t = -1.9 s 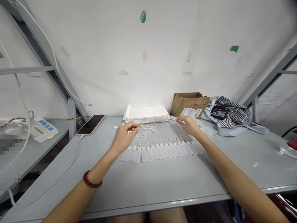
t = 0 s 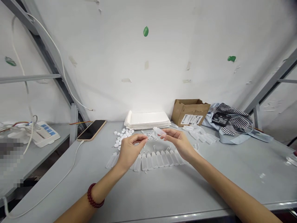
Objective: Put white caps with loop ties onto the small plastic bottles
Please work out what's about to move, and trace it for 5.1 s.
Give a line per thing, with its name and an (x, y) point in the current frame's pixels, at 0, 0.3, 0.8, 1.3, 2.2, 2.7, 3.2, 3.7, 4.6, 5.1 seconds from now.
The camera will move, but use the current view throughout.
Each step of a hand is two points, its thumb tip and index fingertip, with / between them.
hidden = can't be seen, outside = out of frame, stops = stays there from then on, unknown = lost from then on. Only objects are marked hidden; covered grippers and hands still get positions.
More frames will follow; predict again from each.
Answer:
small translucent plastic bottle: (159, 132) (158, 135) (157, 141) (155, 145) (159, 150) (149, 176) (137, 193) (136, 186) stops
white cap with loop tie: (149, 137) (151, 138) (150, 143) (149, 147) (155, 142) (151, 166) (140, 181) (140, 176) stops
left hand: (148, 140)/(148, 139) (152, 147)/(153, 131) (151, 139)/(154, 138) (153, 141)/(154, 140) (158, 156)/(161, 140) (141, 184)/(155, 160) (132, 205)/(142, 186) (129, 198)/(140, 178) (140, 141)/(141, 142) (137, 141)/(138, 145)
right hand: (163, 135)/(159, 133) (161, 137)/(157, 135) (160, 141)/(155, 139) (157, 146)/(152, 146) (158, 143)/(152, 146) (153, 156)/(148, 159) (158, 143)/(155, 147) (158, 143)/(156, 146) (186, 128)/(183, 128) (185, 125)/(180, 125)

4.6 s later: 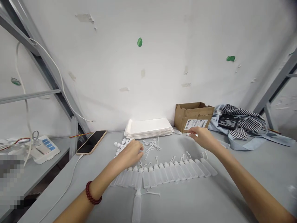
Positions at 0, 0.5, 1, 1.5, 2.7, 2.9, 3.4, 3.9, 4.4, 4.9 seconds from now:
small translucent plastic bottle: (177, 132) (177, 132) (178, 131) (180, 134) (159, 156) (156, 162) (158, 167) (160, 169) (164, 167) (160, 171)
white cap with loop tie: hidden hidden (138, 148) (140, 145) (153, 156) (156, 167) (156, 161) (156, 156) (161, 150) (159, 155)
left hand: (141, 152)/(142, 152) (137, 152)/(139, 156) (138, 148)/(139, 152) (141, 146)/(140, 150) (153, 156)/(153, 156) (155, 160)/(156, 162) (157, 163)/(158, 162) (157, 163)/(160, 163) (168, 179)/(164, 152) (158, 171)/(163, 153)
right hand: (190, 134)/(187, 134) (188, 131)/(183, 131) (180, 134)/(175, 133) (184, 137)/(179, 134) (162, 155)/(156, 151) (157, 162)/(151, 154) (158, 164)/(155, 153) (157, 159)/(156, 156) (162, 150)/(160, 154) (157, 156)/(158, 153)

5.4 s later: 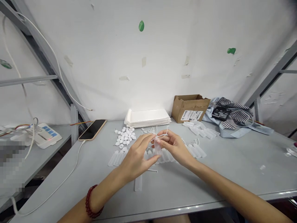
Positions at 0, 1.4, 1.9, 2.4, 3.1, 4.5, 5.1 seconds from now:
small translucent plastic bottle: (159, 151) (146, 183) (145, 180) stops
small translucent plastic bottle: hidden hidden hidden hidden hidden (184, 125) (167, 125)
white cap with loop tie: (158, 139) (148, 171) stops
left hand: (157, 153)/(159, 136) (142, 192)/(149, 180) (141, 188)/(147, 179) (141, 188)/(146, 179) (140, 182)/(141, 168) (147, 132)/(148, 134) (144, 127)/(144, 128)
right hand: (157, 139)/(158, 137) (154, 173)/(155, 179) (150, 173)/(153, 177) (153, 171)/(152, 177) (159, 149)/(155, 154) (189, 127)/(185, 124) (172, 127)/(169, 124)

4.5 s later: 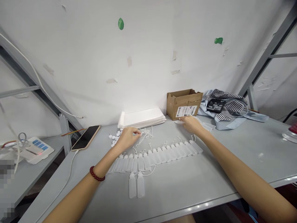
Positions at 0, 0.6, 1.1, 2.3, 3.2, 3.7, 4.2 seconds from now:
small translucent plastic bottle: (180, 122) (160, 125) (156, 130) (149, 139) (149, 144) (148, 147) (149, 152)
white cap with loop tie: (141, 133) (137, 130) (134, 132) (141, 136) (145, 137) (149, 138) (151, 139)
left hand: (140, 134)/(142, 136) (136, 130)/(136, 131) (132, 131)/(133, 132) (144, 141)/(143, 139) (145, 144)/(148, 137) (144, 147)/(151, 138) (152, 157)/(154, 138)
right hand: (184, 124)/(180, 121) (165, 126)/(161, 124) (161, 131)/(156, 130) (153, 140)/(151, 136) (150, 146)/(151, 143) (147, 150)/(152, 142) (147, 150)/(150, 147)

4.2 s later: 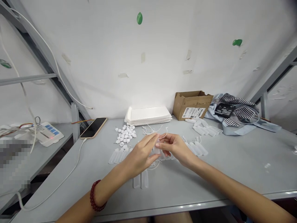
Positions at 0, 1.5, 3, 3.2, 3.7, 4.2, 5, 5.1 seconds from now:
small translucent plastic bottle: (157, 147) (151, 178) stops
white cap with loop tie: (160, 135) (153, 166) stops
left hand: (159, 152)/(163, 135) (150, 185)/(156, 163) (148, 184)/(151, 172) (149, 182)/(152, 172) (140, 124)/(142, 125) (143, 137)/(149, 140) (139, 139)/(144, 142) (138, 139)/(144, 141)
right hand: (155, 144)/(157, 142) (157, 165)/(158, 171) (158, 166)/(159, 171) (157, 165)/(157, 167) (183, 118)/(180, 119) (188, 125)/(185, 123) (190, 122)/(189, 125) (189, 122)/(189, 126)

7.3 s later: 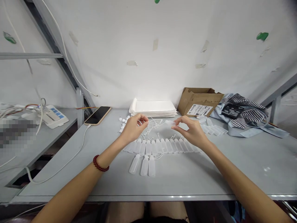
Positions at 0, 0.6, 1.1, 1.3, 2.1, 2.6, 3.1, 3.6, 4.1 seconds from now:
small translucent plastic bottle: (170, 125) (167, 125) (164, 126) (165, 126) (164, 132) (166, 133) (168, 136) (166, 166) (164, 171)
white cap with loop tie: (149, 120) (153, 122) (157, 124) (152, 120) (162, 122) (167, 123) (167, 125) (166, 150) (163, 154)
left hand: (148, 122)/(148, 123) (153, 126)/(153, 127) (157, 126)/(156, 128) (148, 120)/(151, 120) (165, 139)/(168, 125) (167, 140)/(171, 127) (168, 142)/(173, 127) (165, 177)/(171, 157) (161, 181)/(167, 165)
right hand: (173, 126)/(177, 127) (170, 130)/(172, 123) (170, 132)/(164, 122) (170, 131)/(165, 120) (163, 136)/(166, 128) (165, 136)/(170, 131) (167, 133)/(172, 132) (167, 148)/(164, 131) (163, 151)/(159, 147)

